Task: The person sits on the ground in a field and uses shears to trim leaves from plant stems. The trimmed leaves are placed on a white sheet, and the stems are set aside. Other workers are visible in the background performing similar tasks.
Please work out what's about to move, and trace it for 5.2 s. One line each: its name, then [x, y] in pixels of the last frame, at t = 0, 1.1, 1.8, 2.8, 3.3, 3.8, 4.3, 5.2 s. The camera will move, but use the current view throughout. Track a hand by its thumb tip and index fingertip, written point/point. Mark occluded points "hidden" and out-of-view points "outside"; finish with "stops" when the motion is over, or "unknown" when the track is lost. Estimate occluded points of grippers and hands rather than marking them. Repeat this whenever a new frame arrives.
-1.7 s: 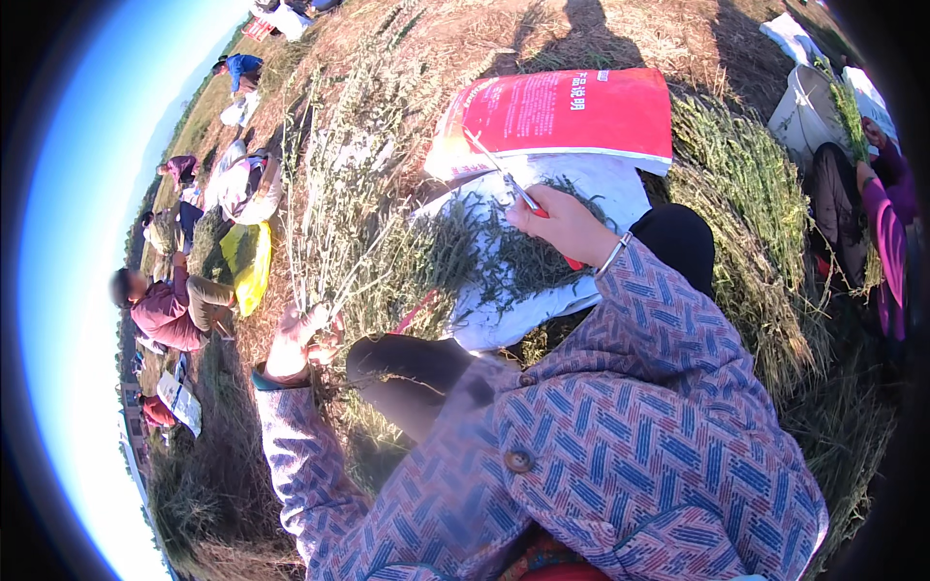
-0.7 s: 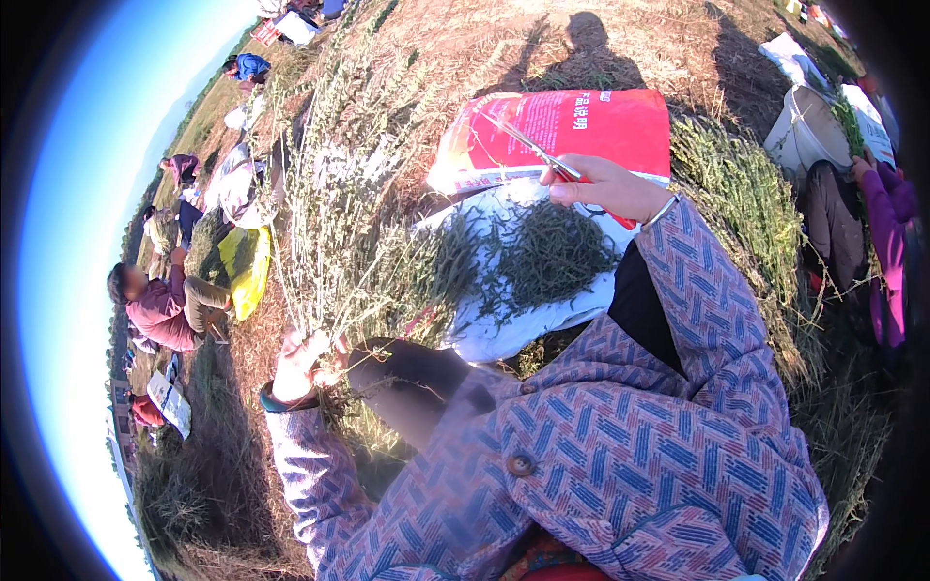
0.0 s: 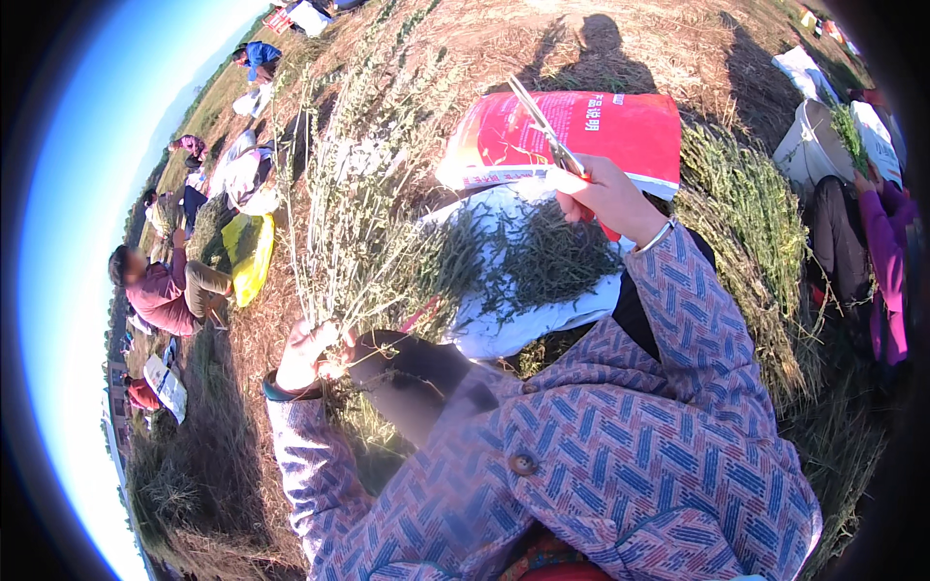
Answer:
red-handled shears: [561, 153] [497, 196] [571, 139] [593, 117] [525, 198] [530, 165] [522, 142] [534, 159]
bunch of leafy plant stems: [349, 218] [352, 190] [402, 158] [417, 165] [393, 172] [403, 164] [412, 160] [393, 149]
left hand: [327, 324]/[346, 340] [362, 287]/[378, 297] [378, 278]/[388, 290] [375, 284]/[380, 295] [372, 276]/[373, 284] [388, 270]/[389, 276] [388, 266]/[384, 265] [337, 263]/[322, 242]
right hand: [553, 192]/[561, 194] [497, 231]/[497, 180] [571, 177]/[571, 154] [592, 140]/[615, 135] [524, 237]/[542, 216] [520, 212]/[540, 213] [517, 182]/[550, 167] [533, 191]/[559, 190]

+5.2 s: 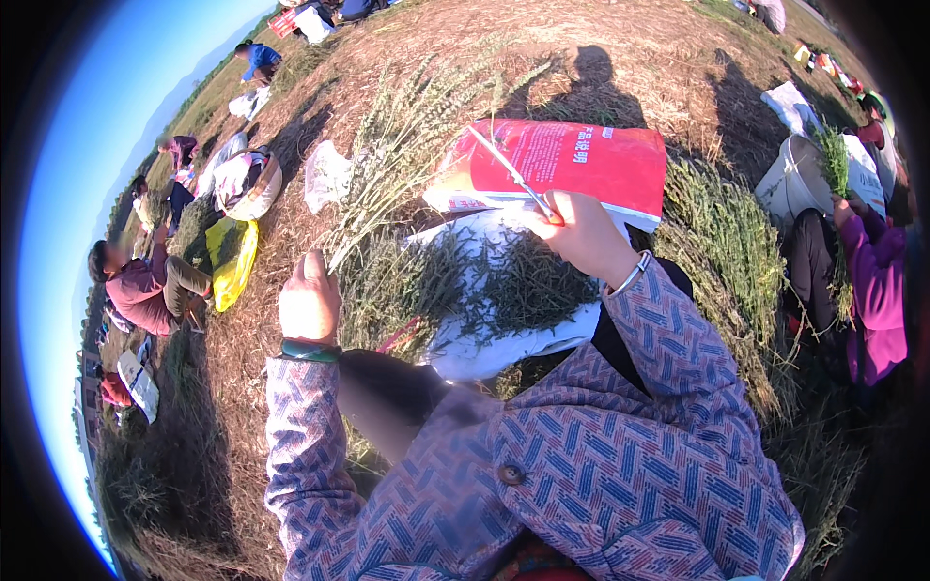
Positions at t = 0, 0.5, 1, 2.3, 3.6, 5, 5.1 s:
red-handled shears: [526, 187] [537, 185] [529, 217] [479, 251] stops
bunch of leafy plant stems: [389, 167] [396, 178] [389, 187] [385, 188] [396, 199] stops
left hand: [326, 275]/[313, 252] [324, 283]/[315, 257] [313, 278]/[312, 257] [318, 274]/[313, 252] [329, 273]/[326, 253] [342, 278]/[338, 254] [343, 278]/[338, 254]
right hand: [524, 218]/[548, 219] [534, 219]/[546, 224] [528, 252]/[546, 233] [473, 284]/[490, 293] [469, 279]/[500, 276] [469, 283]/[502, 289] [471, 284]/[499, 288]

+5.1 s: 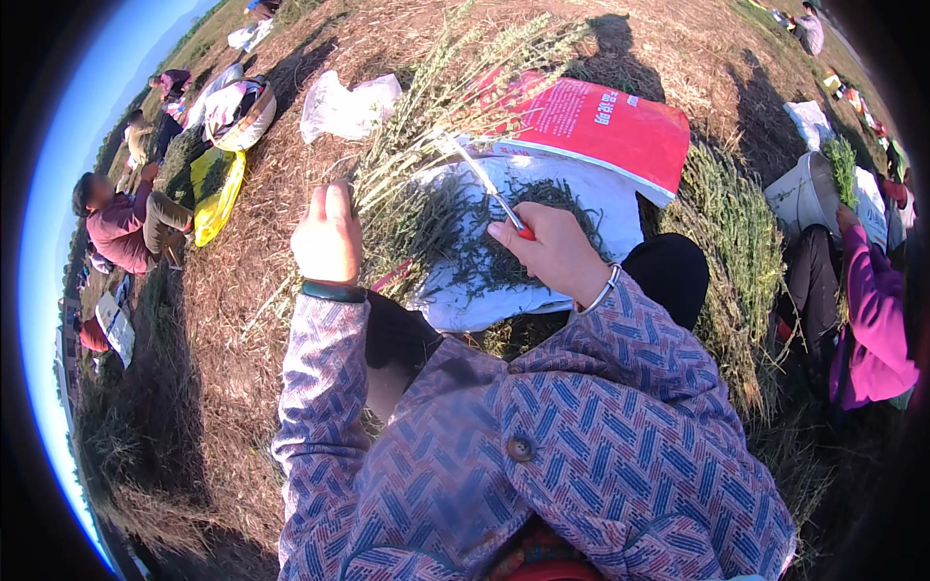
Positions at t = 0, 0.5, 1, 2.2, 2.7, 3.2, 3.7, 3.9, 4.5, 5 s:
red-handled shears: [501, 202] [516, 186] [575, 151] [527, 170] [487, 217] [481, 232] [472, 228] [471, 227] [477, 215] [491, 208]
bunch of leafy plant stems: [418, 125] [424, 120] [433, 130] [400, 195] [392, 181] [394, 194] [401, 192] [404, 189] [410, 192] [417, 193]
left hand: [342, 210]/[340, 183] [357, 216]/[348, 184] [360, 217]/[359, 195] [380, 256]/[384, 259] [370, 248]/[387, 258] [374, 249]/[396, 254] [380, 247]/[398, 254] [385, 250]/[402, 256] [389, 252]/[404, 257] [391, 256]/[405, 266]
right hand: [492, 230]/[518, 239] [505, 216]/[528, 234] [548, 178]/[556, 180] [493, 199]/[500, 193] [486, 255]/[500, 236] [478, 258]/[500, 258] [472, 267]/[496, 258] [466, 256]/[490, 242] [484, 244]/[505, 227] [500, 238]/[520, 221]

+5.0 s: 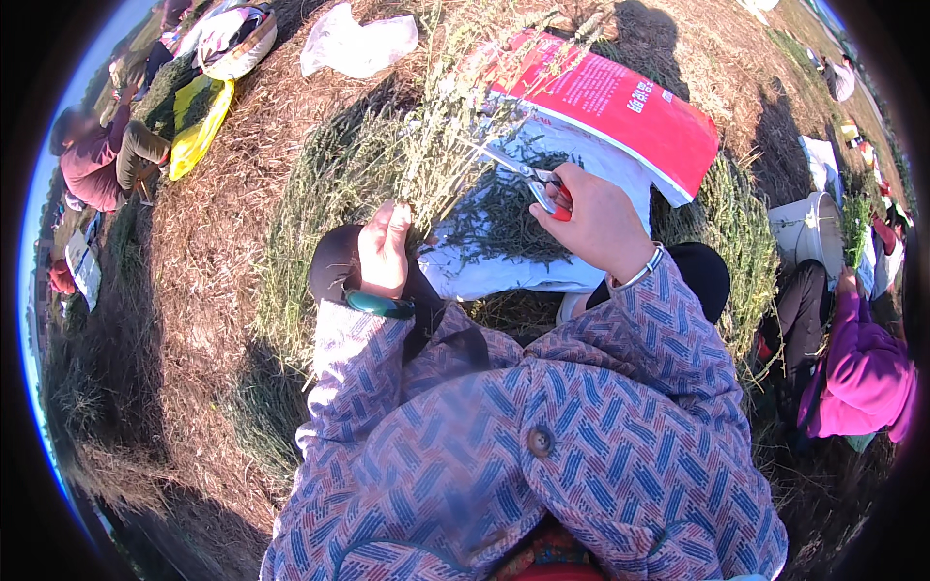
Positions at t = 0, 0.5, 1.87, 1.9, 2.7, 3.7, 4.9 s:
red-handled shears: [532, 176] [557, 172] [537, 179] [542, 174] [598, 159] [582, 174] [626, 151]
left hand: [401, 210]/[414, 223] [399, 204]/[407, 225] [402, 208]/[409, 222] [402, 208]/[409, 223] [379, 206]/[402, 215] [383, 208]/[404, 215] [395, 216]/[394, 240]
right hand: [537, 212]/[560, 196] [550, 201]/[574, 203] [546, 206]/[569, 199] [545, 206]/[570, 201] [589, 185]/[612, 187] [567, 176]/[577, 202] [612, 164]/[624, 188]

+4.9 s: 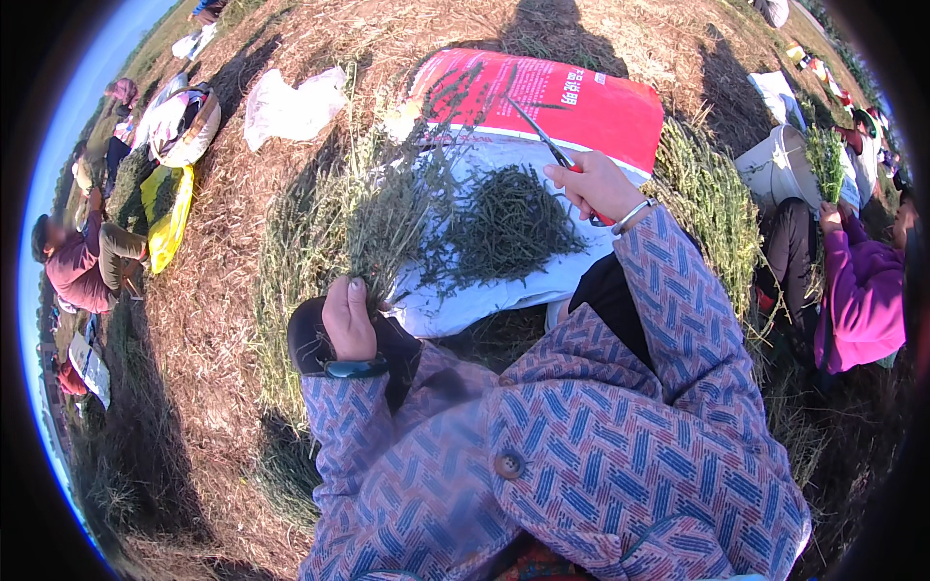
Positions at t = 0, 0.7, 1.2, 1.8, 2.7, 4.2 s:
red-handled shears: [558, 154] [548, 154] [567, 171] [539, 177] [529, 181] [487, 188]
bunch of leafy plant stems: [395, 203] [396, 202] [392, 203] [385, 200] [383, 199] [350, 205]
left hand: [352, 280]/[359, 301] [353, 280]/[361, 301] [349, 277]/[363, 297] [346, 278]/[363, 288] [355, 279]/[369, 290] [332, 274]/[352, 276]
right hand: [547, 172]/[567, 192] [544, 179]/[567, 170] [552, 185]/[571, 199] [524, 197]/[539, 205] [518, 205]/[547, 209] [477, 227]/[491, 195]

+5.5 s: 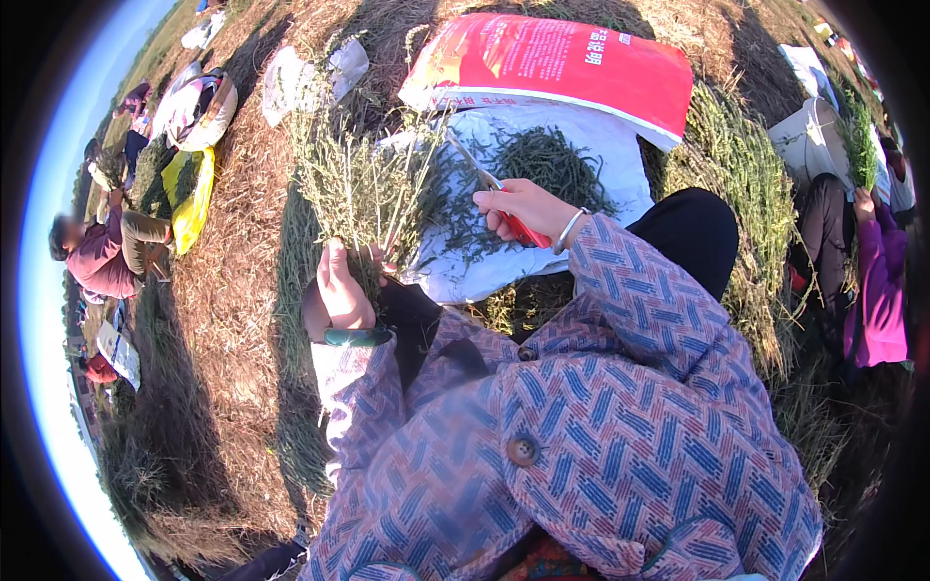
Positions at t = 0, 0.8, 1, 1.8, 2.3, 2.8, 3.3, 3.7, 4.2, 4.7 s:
red-handled shears: [485, 179] [509, 142] [498, 137] [553, 39] [644, 31] [427, 302] [421, 307] [472, 239] [475, 223] [546, 171]
bunch of leafy plant stems: [363, 182] [370, 162] [374, 162] [401, 163] [373, 161] [362, 170] [341, 169] [337, 175] [358, 161] [396, 152]
left hand: [330, 239]/[358, 245] [353, 239]/[375, 238] [357, 244]/[375, 246] [377, 245]/[383, 254] [356, 241]/[369, 253] [361, 231]/[377, 238] [373, 240]/[368, 235] [371, 236]/[363, 232] [383, 231]/[379, 227] [400, 208]/[405, 211]
right hand: [476, 195]/[488, 216] [498, 172]/[523, 165] [487, 167]/[517, 151] [509, 59]/[531, 46] [608, 28]/[612, 29] [430, 266]/[419, 258] [430, 280]/[414, 269] [481, 272]/[486, 252] [475, 256]/[487, 239] [526, 198]/[538, 203]

